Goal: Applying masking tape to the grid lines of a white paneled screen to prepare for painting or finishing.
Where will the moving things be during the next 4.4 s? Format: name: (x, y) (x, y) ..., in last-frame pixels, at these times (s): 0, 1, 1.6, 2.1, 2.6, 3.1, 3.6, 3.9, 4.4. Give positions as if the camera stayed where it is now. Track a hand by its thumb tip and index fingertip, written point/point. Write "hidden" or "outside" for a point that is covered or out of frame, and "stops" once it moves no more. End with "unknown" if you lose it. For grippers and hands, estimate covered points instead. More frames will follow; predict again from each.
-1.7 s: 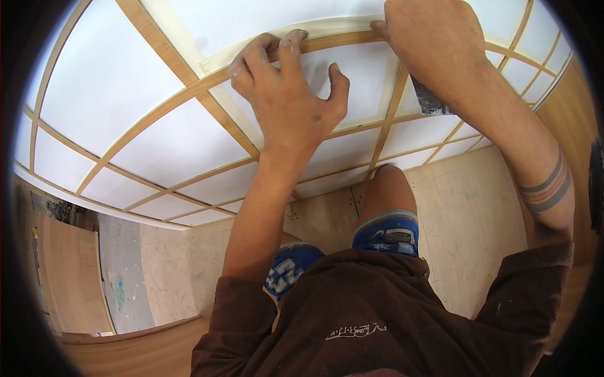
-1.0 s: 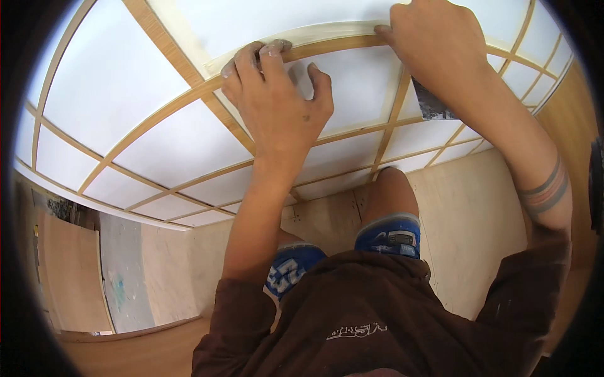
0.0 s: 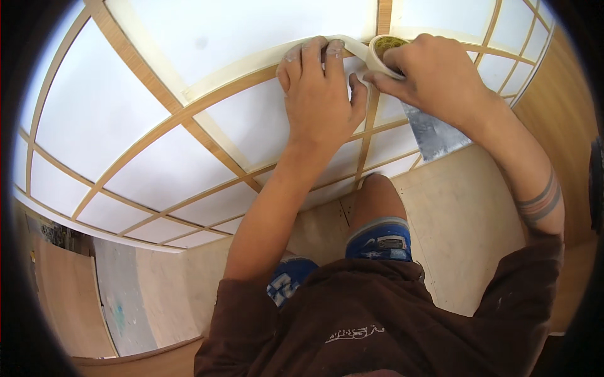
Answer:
paint-stained metal scraper: (436, 132) (436, 105) (433, 101) (433, 100) (435, 98) (428, 101) (444, 109) (432, 96) (434, 99)
left hand: (351, 76)/(337, 43) (324, 54)/(321, 38) (327, 37)/(303, 34) (346, 39)/(319, 29) (346, 38)/(328, 30) (297, 48)/(268, 53) (334, 41)/(305, 44) (335, 40)/(305, 43) (349, 39)/(325, 35)
right hand: (379, 76)/(405, 67) (395, 43)/(426, 45) (398, 40)/(413, 42) (398, 38)/(415, 41) (399, 37)/(410, 38) (396, 39)/(406, 39) (403, 47)/(429, 50) (394, 38)/(413, 37) (397, 38)/(415, 39)

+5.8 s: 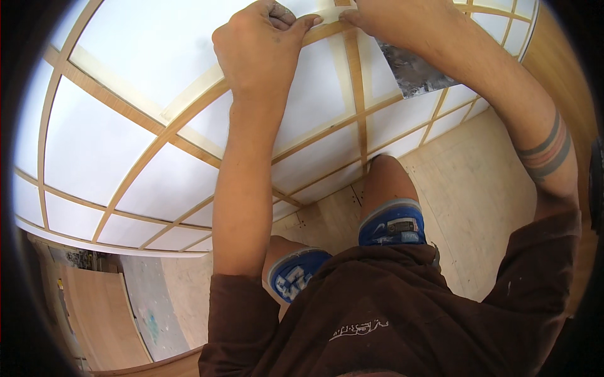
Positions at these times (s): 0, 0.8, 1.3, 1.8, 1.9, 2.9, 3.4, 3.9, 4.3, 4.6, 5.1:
paint-stained metal scraper: (414, 72) (414, 69) (414, 70) (415, 69) (414, 69) (412, 82) (203, 61) (209, 44) (246, 28) (265, 12) (267, 14)
left hand: (317, 18)/(287, 25) (315, 20)/(286, 27) (323, 20)/(292, 23) (304, 27)/(269, 29) (280, 38)/(248, 44) (400, 93)/(382, 92) (220, 71)/(209, 63) (225, 53)/(211, 56) (278, 26)/(263, 27) (290, 13)/(277, 15) (292, 15)/(277, 16)
right hand: (363, 14)/(381, 8) (360, 14)/(379, 8) (362, 13)/(381, 9) (358, 13)/(375, 8) (359, 13)/(375, 10) (353, 16)/(388, 9) (355, 19)/(391, 12) (371, 12)/(391, 9) (359, 13)/(376, 9) (356, 14)/(372, 9) (365, 8)/(367, 9)

